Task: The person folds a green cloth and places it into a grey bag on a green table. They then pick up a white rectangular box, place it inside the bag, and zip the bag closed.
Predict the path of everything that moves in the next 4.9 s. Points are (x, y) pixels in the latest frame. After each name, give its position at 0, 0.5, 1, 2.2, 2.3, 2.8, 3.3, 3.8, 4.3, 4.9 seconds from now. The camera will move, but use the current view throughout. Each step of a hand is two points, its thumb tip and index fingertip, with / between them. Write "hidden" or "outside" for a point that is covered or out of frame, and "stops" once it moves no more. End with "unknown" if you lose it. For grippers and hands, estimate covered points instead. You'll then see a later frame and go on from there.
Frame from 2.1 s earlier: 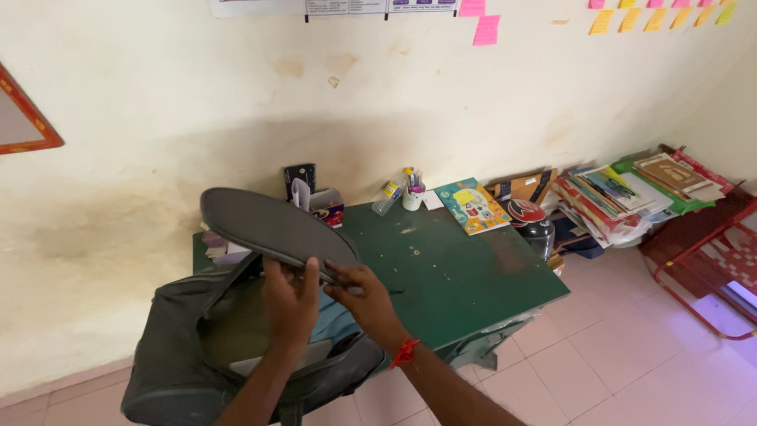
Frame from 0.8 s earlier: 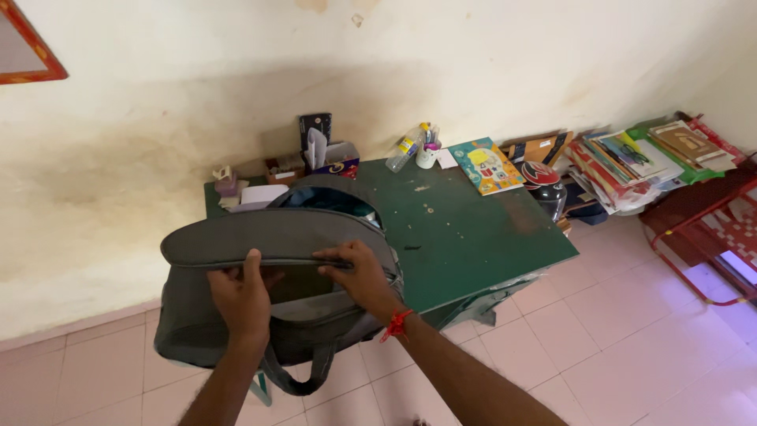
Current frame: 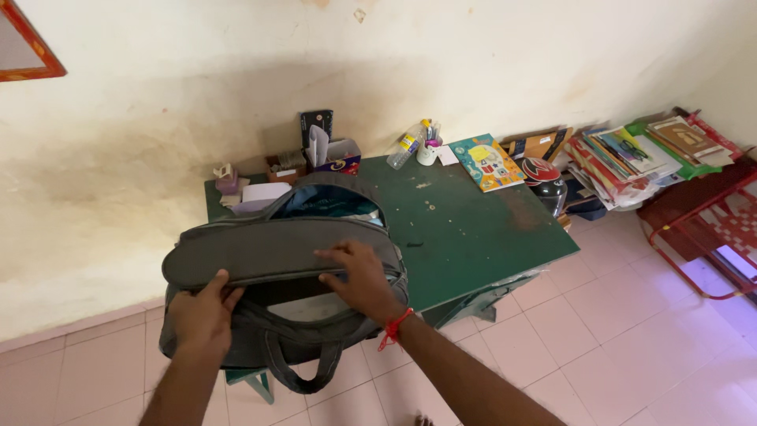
left hand: (223, 272)/(216, 269) (190, 291)/(165, 291) (295, 266)/(300, 238) (286, 286)/(309, 257) (286, 287)/(310, 257) (290, 280)/(314, 254) (291, 279)/(314, 254) (338, 279)/(323, 258) (366, 316)/(354, 304) (346, 283)/(334, 288)
right hand: (323, 281)/(318, 254) (315, 295)/(307, 257) (316, 299)/(308, 261) (363, 267)/(358, 256) (386, 261)/(378, 253) (424, 273)/(411, 255) (410, 281)/(406, 270) (412, 281)/(410, 275) (414, 276)/(413, 278) (415, 276)/(413, 275)

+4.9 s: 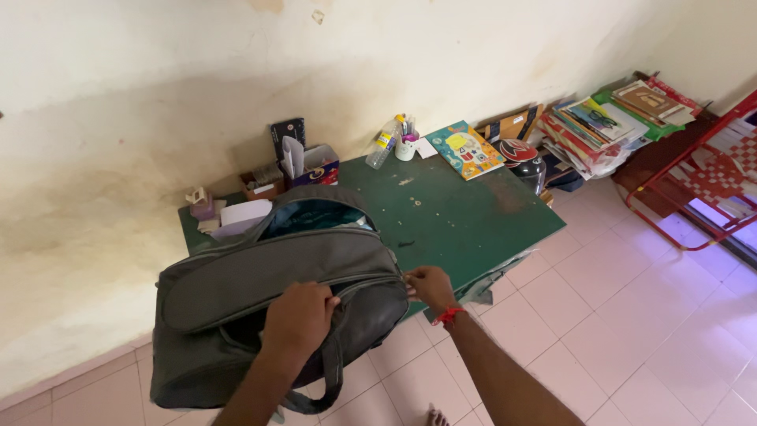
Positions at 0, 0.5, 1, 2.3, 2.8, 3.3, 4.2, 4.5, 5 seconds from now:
left hand: (338, 300)/(326, 306) (326, 295)/(316, 295) (322, 293)/(318, 292) (328, 296)/(323, 291) (330, 298)/(325, 292) (329, 298)/(324, 292) (336, 299)/(326, 292) (343, 295)/(333, 266) (341, 255)/(333, 241)
right hand: (408, 277)/(405, 277) (409, 276)/(404, 274) (410, 275)/(411, 280) (403, 267)/(396, 268) (383, 267)/(379, 272) (371, 258)/(375, 272) (394, 259)/(392, 260) (394, 256)/(390, 253) (391, 250)/(387, 241)

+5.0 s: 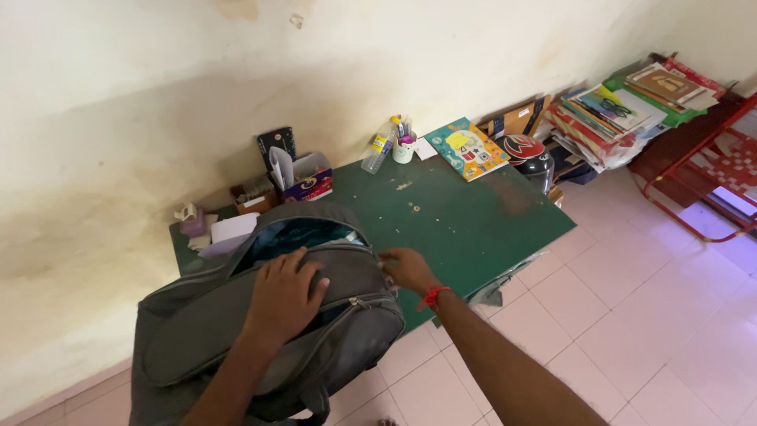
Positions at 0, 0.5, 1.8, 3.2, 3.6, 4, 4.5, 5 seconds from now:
grey duffel bag: (266, 322) (265, 319) (266, 314) (268, 307) stops
left hand: (324, 282)/(317, 266) (304, 276)/(301, 261) (289, 264)/(289, 259) (245, 255)/(251, 238) (247, 258)/(251, 240) stops
right hand: (384, 266)/(380, 256) (377, 256)/(377, 237) (368, 251)/(369, 248) (380, 244)/(379, 253) (377, 241)/(376, 248) stops

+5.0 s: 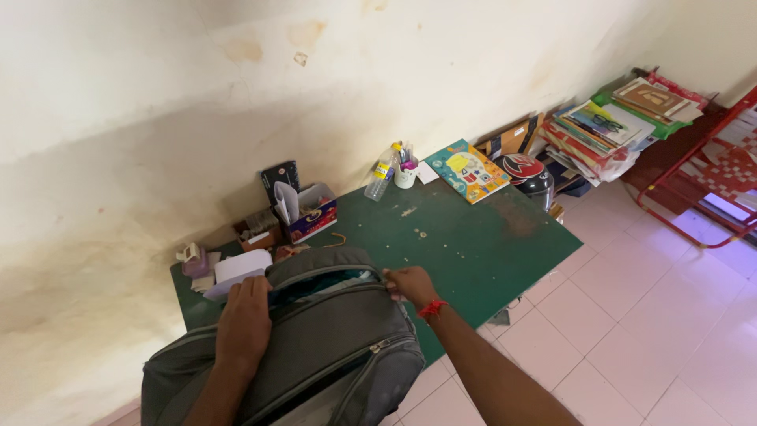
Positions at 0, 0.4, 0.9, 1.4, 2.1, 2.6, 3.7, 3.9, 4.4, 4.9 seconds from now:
left hand: (260, 307)/(267, 291) (260, 304)/(267, 293) (262, 303)/(268, 293) (261, 306)/(267, 293) (263, 311)/(268, 294) (281, 297)/(271, 287) (285, 292)/(296, 279) (284, 290)/(295, 278) (290, 291)/(296, 278) (293, 289)/(296, 277)
right hand: (387, 272)/(387, 281) (386, 274)/(385, 276) (390, 276)/(390, 278) (385, 270)/(384, 273) (381, 270)/(382, 271) (385, 270)/(384, 271) (381, 271)/(384, 275) (380, 269)/(382, 274) (370, 266)/(371, 270) (354, 269)/(357, 271)

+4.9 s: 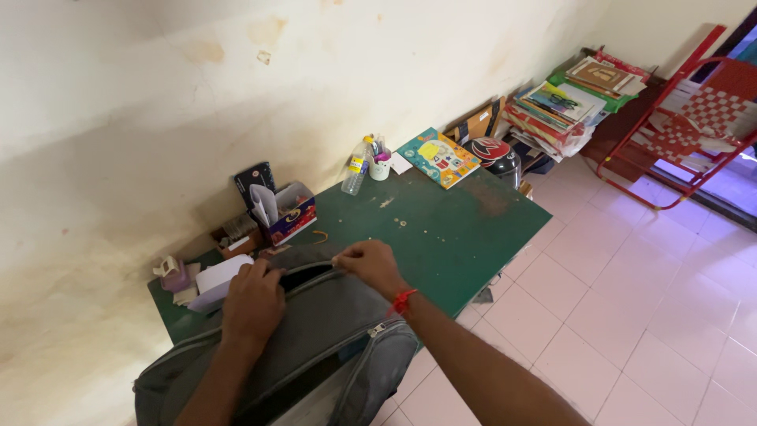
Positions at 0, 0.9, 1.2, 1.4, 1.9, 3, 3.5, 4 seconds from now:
left hand: (279, 286)/(280, 274) (328, 279)/(328, 266) (332, 279)/(330, 266) (329, 280)/(328, 266) (332, 280)/(330, 257) (328, 267)/(325, 260) (332, 271)/(330, 266) (318, 278)/(329, 272)
right hand: (338, 260)/(341, 262) (348, 272)/(348, 262) (344, 267)/(347, 257) (338, 271)/(344, 263) (346, 265)/(348, 252) (345, 283)/(345, 269) (352, 279)/(351, 268) (355, 281)/(350, 275)

